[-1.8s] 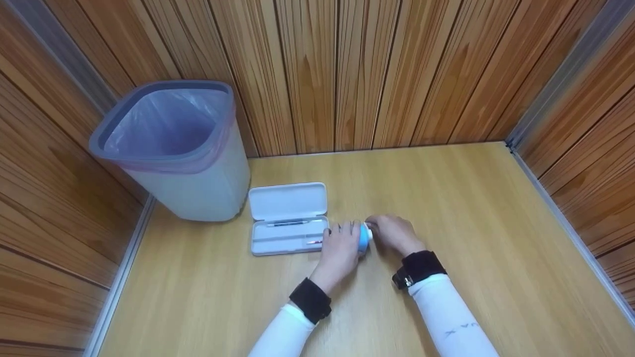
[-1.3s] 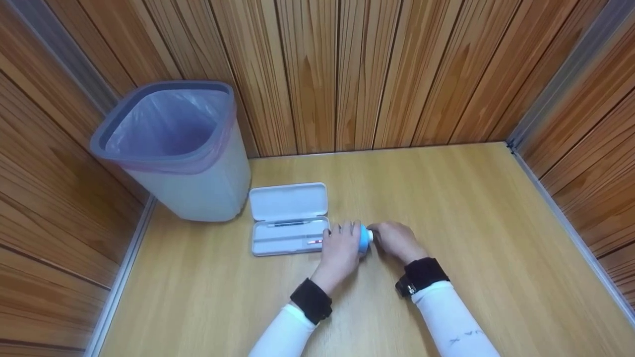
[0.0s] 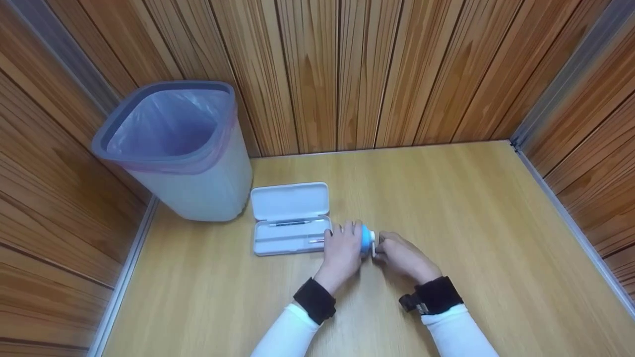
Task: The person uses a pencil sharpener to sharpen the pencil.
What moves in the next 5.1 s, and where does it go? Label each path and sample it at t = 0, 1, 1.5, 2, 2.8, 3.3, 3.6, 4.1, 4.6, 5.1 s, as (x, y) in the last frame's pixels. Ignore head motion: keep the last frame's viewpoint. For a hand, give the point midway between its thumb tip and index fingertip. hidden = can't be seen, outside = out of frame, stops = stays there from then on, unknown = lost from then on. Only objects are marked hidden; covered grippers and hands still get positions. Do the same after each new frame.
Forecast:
right hand: (379, 256) (384, 256) (383, 243) (382, 233) (379, 222) (379, 219) (379, 218) (377, 219) (377, 228) (378, 249)

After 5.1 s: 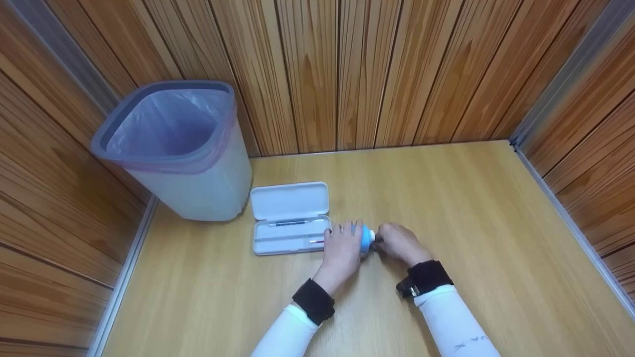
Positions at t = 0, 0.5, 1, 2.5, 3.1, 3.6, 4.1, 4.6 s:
right hand: (378, 249) (380, 259) (382, 259) (379, 220) (377, 218) (376, 223) (377, 249) (382, 259)

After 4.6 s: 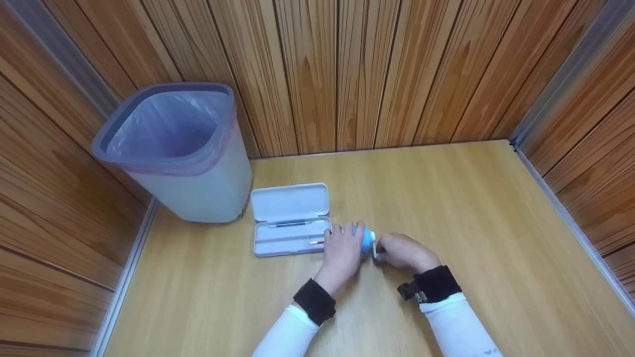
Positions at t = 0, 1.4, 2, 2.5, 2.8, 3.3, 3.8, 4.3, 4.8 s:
red and white pencil: (321, 243) (322, 243) (322, 243) (322, 241) (322, 241) (322, 241) (315, 240) (333, 241) (334, 238)
left hand: (366, 236) (368, 238) (368, 238) (369, 239) (369, 239) (369, 238) (359, 236) (337, 238) (342, 243)
right hand: (382, 259) (378, 220) (378, 240) (378, 253) (379, 255) (379, 249) (376, 230) (344, 237) (341, 243)

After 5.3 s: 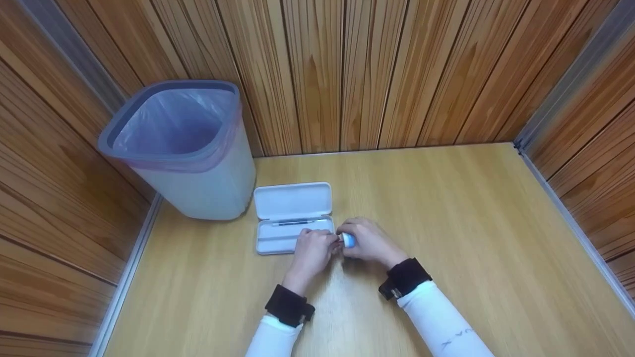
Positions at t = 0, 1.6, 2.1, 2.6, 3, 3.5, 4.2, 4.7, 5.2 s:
red and white pencil: (336, 239) hidden (283, 226) (294, 230) (295, 227) (299, 226) (290, 231) stops
right hand: (343, 243) (348, 239) (348, 241) (347, 241) (348, 242) (347, 239) (367, 237) (367, 243) (366, 244)

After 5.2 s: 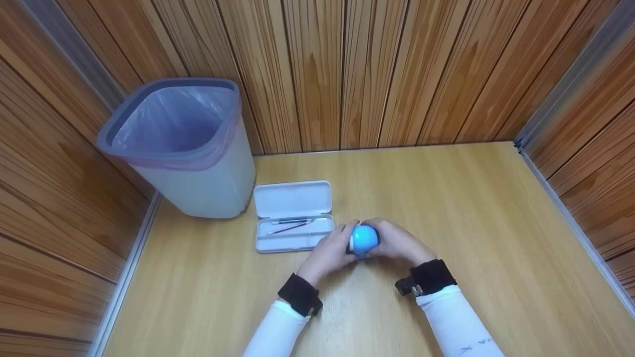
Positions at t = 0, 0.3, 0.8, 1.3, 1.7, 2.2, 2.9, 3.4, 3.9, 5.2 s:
blue hand-crank pencil sharpener: (364, 240) (364, 241) (366, 243) (367, 245) (367, 245) (369, 244) (372, 242) stops
translucent gray shavings drawer: (351, 249) (351, 251) (353, 252) (354, 254) (353, 254) (352, 252) (355, 248) (355, 249) (351, 247) (279, 178)
left hand: (364, 239) (363, 241) (363, 244) (364, 247) (362, 249) (359, 251) (364, 252) (360, 255) (352, 251) (280, 180)
right hand: (365, 242) (365, 243) (366, 247) (368, 248) (369, 249) (371, 247) (376, 242) stops

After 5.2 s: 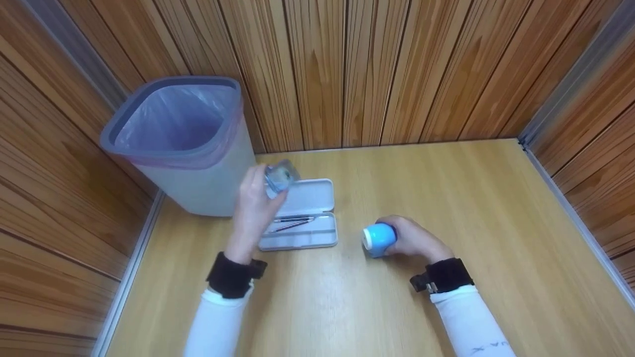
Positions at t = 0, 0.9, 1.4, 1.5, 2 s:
translucent gray shavings drawer: (281, 177) (181, 118) (184, 115) (184, 115) (203, 122)
left hand: (282, 178) (193, 120) (199, 118) (198, 117) (208, 119)

